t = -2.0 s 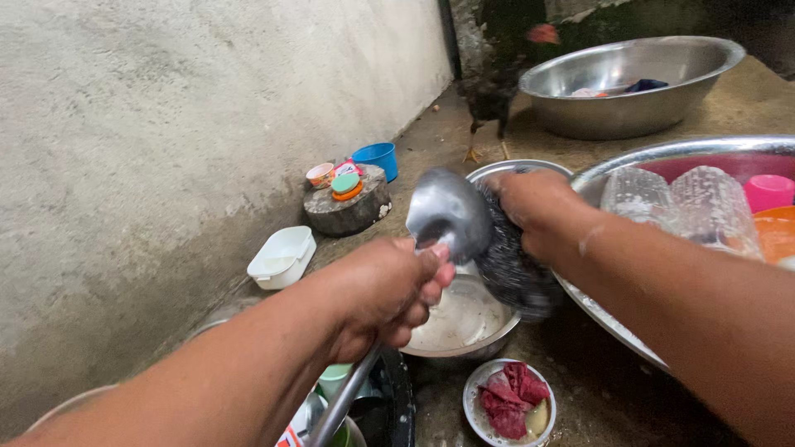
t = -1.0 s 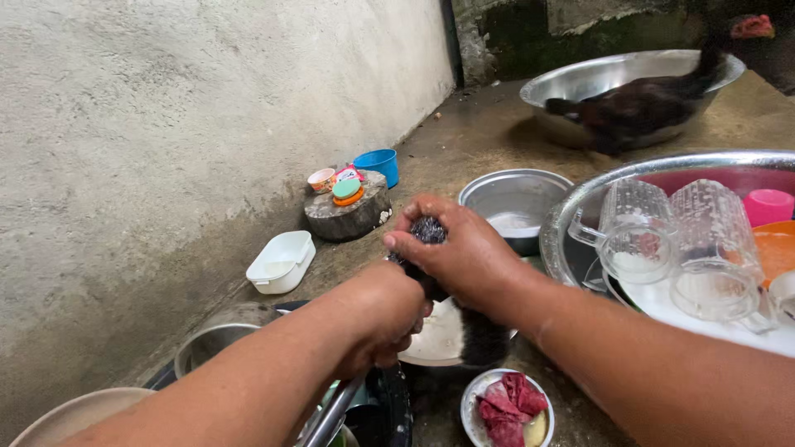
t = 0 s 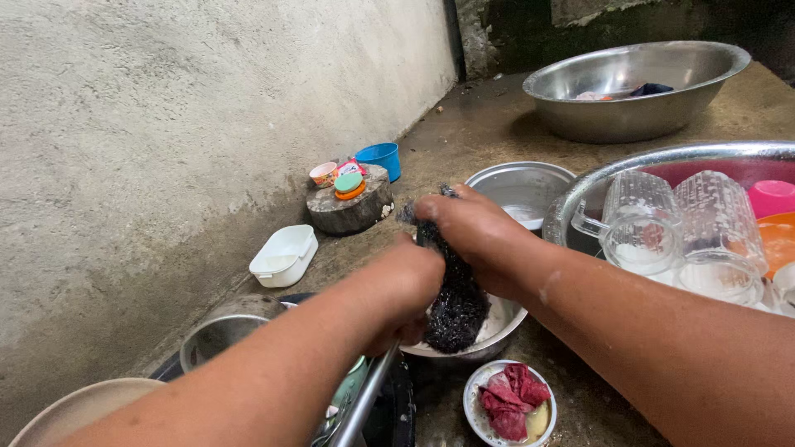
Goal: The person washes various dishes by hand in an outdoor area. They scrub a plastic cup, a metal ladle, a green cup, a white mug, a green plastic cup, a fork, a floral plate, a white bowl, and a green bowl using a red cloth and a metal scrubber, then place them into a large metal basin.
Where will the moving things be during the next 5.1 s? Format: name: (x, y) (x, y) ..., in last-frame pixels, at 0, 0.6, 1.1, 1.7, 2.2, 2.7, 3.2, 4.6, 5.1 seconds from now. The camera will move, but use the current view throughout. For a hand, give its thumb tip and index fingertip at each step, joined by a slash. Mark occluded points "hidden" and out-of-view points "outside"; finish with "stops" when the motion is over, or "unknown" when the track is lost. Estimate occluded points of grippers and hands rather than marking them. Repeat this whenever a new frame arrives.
metal ladle: (383, 366) (439, 341) (527, 297) (647, 341) (625, 325) (601, 305) (601, 305) hidden hidden
steel wool scrubber: (453, 292) (492, 228) (607, 299) (656, 274) (479, 303) (380, 392) (421, 383) (477, 428) hidden
red cloth: (511, 397) (511, 397) (511, 397) (511, 397) (511, 397) (511, 397) (511, 397) (438, 276) (460, 223)
mint green cup: (352, 379) (352, 379) (352, 379) (352, 379) (352, 379) (295, 372) (317, 363) (393, 313) hidden
left hand: (433, 264)/(430, 259) (472, 263)/(474, 261) (532, 259)/(545, 254) (605, 251)/(607, 265) (443, 267)/(444, 274) (337, 377)/(336, 364) (303, 301)/(318, 306) (389, 272)/(426, 276) (377, 178)/(399, 215)
right hand: (412, 205)/(414, 209) (482, 192)/(501, 180) (556, 238)/(579, 214) (593, 233)/(599, 215) (435, 263)/(453, 231) (348, 354)/(364, 334) (392, 340)/(398, 325) (422, 236)/(418, 238) (429, 115)/(400, 159)

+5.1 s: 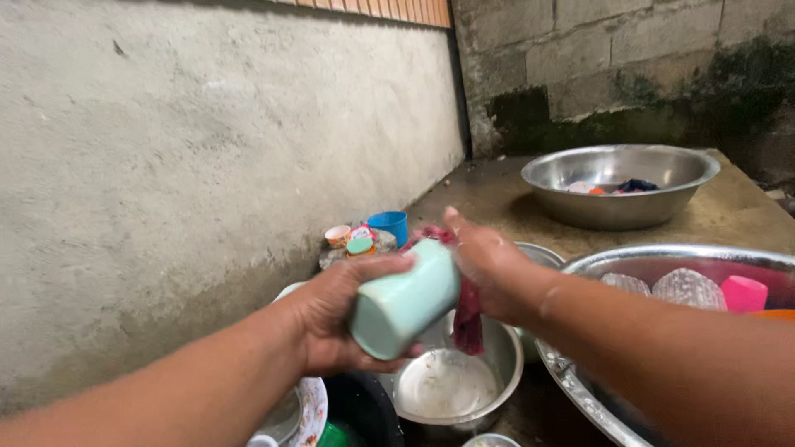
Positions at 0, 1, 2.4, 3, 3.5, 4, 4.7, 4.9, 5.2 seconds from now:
red cloth: (466, 298) (431, 216) (371, 281) (440, 366) (375, 295) (363, 221) (475, 358) (457, 354) (426, 383)
mint green cup: (406, 299) (399, 304) (378, 335) (371, 288) (359, 297) (362, 354) (403, 321) (371, 323) (361, 305)
left hand: (403, 260)/(416, 288) (382, 247)/(419, 246) (343, 267)/(395, 282) (359, 249)/(356, 266) (333, 256)/(363, 260) (332, 328)/(368, 328) (395, 278)/(418, 306) (370, 288)/(382, 306) (322, 250)/(330, 256)
right hand: (446, 209)/(420, 239) (396, 227)/(400, 234) (360, 297)/(375, 230) (398, 258)/(405, 272) (374, 265)/(392, 273) (383, 192)/(371, 180) (435, 234)/(425, 266) (393, 330)/(398, 316) (380, 318)/(366, 320)

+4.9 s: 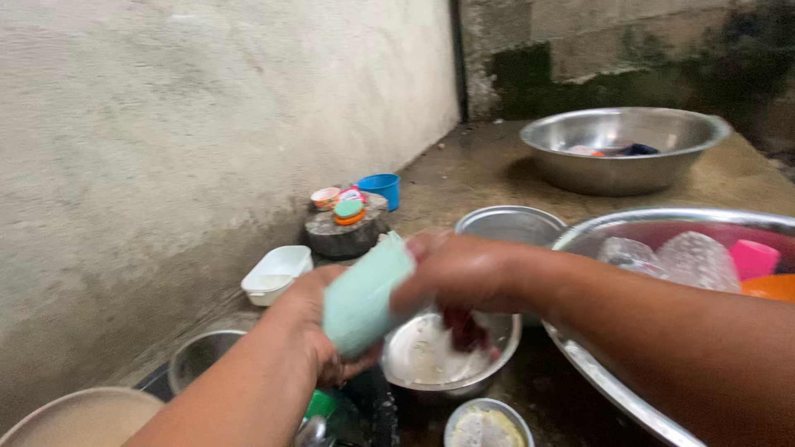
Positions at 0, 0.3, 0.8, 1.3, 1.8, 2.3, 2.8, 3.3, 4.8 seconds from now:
red cloth: (465, 325) (432, 357) (495, 324) (387, 225) (397, 266) hidden hidden hidden (554, 254)
mint green cup: (369, 294) (358, 273) (405, 295) (377, 298) (350, 299) (333, 244) (361, 244) (401, 261) (619, 338)
left hand: (367, 257)/(380, 276) (313, 214)/(322, 221) (389, 255)/(434, 274) (360, 243)/(387, 258) (341, 249)/(351, 258) (313, 188)/(334, 190) (355, 189)/(355, 193) (371, 226)/(414, 231) (504, 293)/(509, 298)
right hand: (395, 301)/(398, 286) (381, 288)/(364, 290) (445, 218)/(444, 238) (376, 225)/(369, 230) (377, 364)/(353, 332) (342, 264)/(313, 240) (344, 262)/(333, 252) (454, 216)/(458, 230) (559, 267)/(552, 260)

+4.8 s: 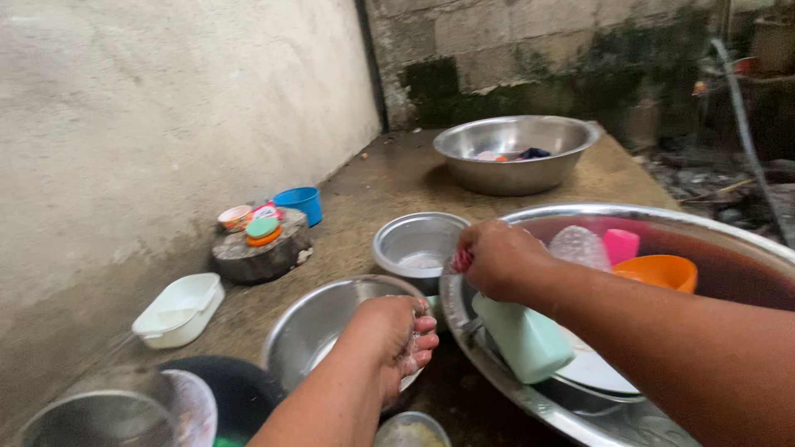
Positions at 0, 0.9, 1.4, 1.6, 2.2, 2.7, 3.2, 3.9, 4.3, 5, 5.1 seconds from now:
red cloth: (463, 260) outside outside outside (170, 281) (177, 269) (278, 229) (223, 328) (310, 285) hidden hidden
white printed mug: hidden outside outside outside (176, 353) (163, 358) (213, 299) (140, 317) (233, 264) (210, 276) (215, 269)
left hand: (419, 303)/(424, 308) outside outside (136, 406)/(84, 424) (162, 303)/(121, 323) (185, 283)/(147, 304) (216, 273)/(233, 309) (189, 172)/(180, 211) (221, 297)/(217, 304) (203, 280)/(295, 293) (208, 273)/(292, 268)
right hand: (469, 272)/(462, 266) outside (205, 428)/(198, 424) (216, 382)/(208, 382) (160, 281)/(157, 252) (146, 302)/(149, 255) (264, 213)/(235, 222) (170, 309)/(129, 283) (295, 208)/(268, 232) (270, 187)/(248, 227) (278, 175)/(256, 221)

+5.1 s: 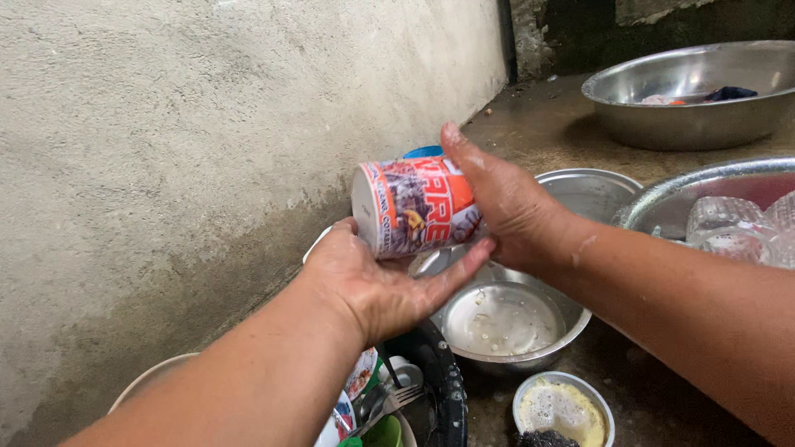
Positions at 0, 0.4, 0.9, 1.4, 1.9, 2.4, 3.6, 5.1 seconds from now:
red cloth: hidden hidden (430, 176) (419, 260) (356, 216) (377, 201) (493, 257) (768, 355)
white printed mug: (419, 206) (391, 179) (425, 239) (398, 198) (355, 205) (351, 215) (450, 218) (670, 259)
left hand: (386, 217)/(455, 216) (350, 187)/(407, 175) (385, 163)/(406, 164) (323, 172)/(367, 170) (346, 205)/(370, 191) (332, 211)/(370, 189) (419, 234)/(429, 214) (501, 300)/(508, 298)
right hand: (450, 126)/(425, 172) (446, 123)/(450, 162) (415, 158)/(412, 161) (454, 154)/(420, 163) (377, 246)/(374, 236) (376, 220)/(382, 211) (497, 187)/(460, 188) (712, 231)/(794, 229)

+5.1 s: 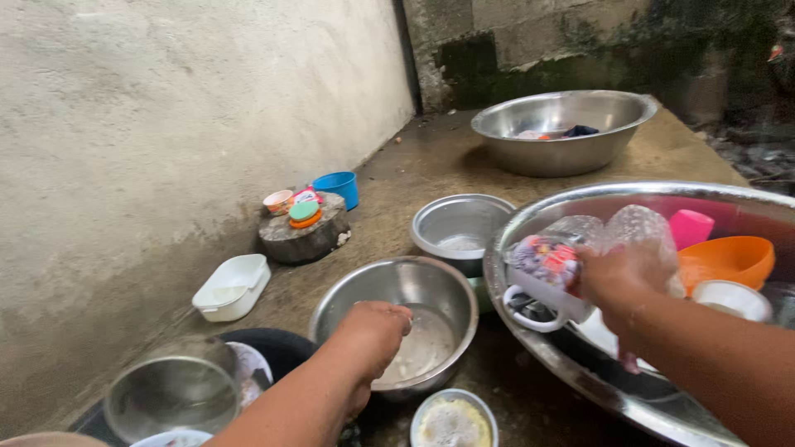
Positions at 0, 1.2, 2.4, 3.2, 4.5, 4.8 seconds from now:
red cloth: (627, 354) (286, 423) (245, 420) (400, 443) (398, 402) (363, 302)
white printed mug: (550, 276) (566, 289) stops
translucent green plastic cup: hidden outside (248, 317) (347, 378) (362, 368) (315, 351)
left hand: (407, 326)/(415, 322) (237, 419)/(247, 427) (232, 261)/(223, 247) (348, 328)/(353, 355) (347, 347)/(361, 358) (302, 333)/(330, 338)
right hand: (581, 248)/(638, 245) (280, 393)/(266, 412) (252, 346)/(240, 329) (369, 316)/(360, 361) (403, 395)/(412, 410) (374, 271)/(353, 285)

